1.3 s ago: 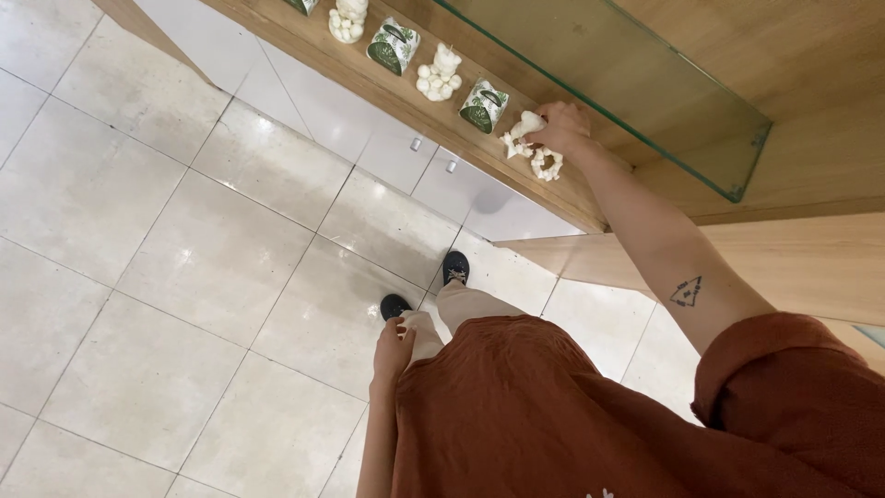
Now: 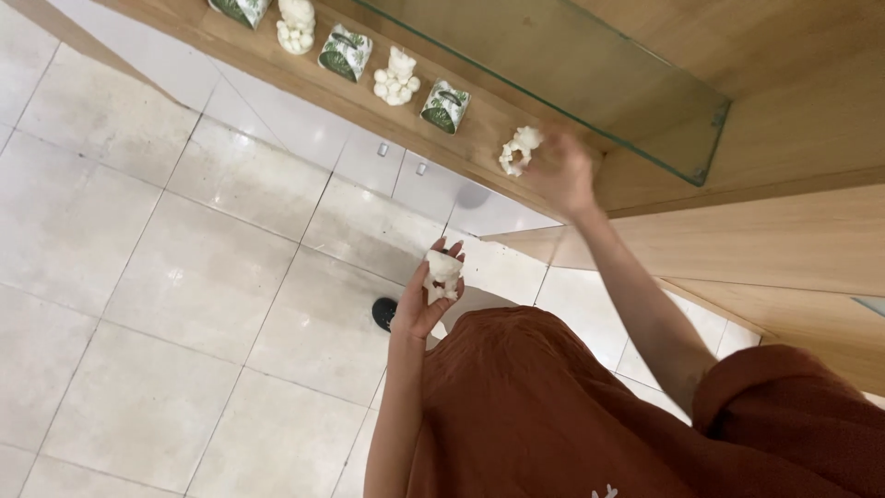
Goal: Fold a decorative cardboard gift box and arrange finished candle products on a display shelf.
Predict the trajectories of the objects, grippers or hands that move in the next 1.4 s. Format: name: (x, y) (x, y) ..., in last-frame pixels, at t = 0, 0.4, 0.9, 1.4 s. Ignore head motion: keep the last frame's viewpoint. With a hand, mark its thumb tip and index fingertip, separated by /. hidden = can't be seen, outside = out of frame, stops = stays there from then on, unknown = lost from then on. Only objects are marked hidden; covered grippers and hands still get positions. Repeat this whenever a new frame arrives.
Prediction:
white sculpted candle: (442, 275) (425, 298) (417, 299) (415, 301)
white ring-shaped candle: (520, 149) (518, 150) (488, 124) (485, 123)
left hand: (427, 258)/(444, 240) (408, 278)/(422, 256) (401, 281)/(415, 258) (397, 284)/(410, 262)
right hand: (517, 172)/(539, 132) (514, 151)/(523, 128) (488, 124)/(497, 99) (483, 122)/(491, 98)

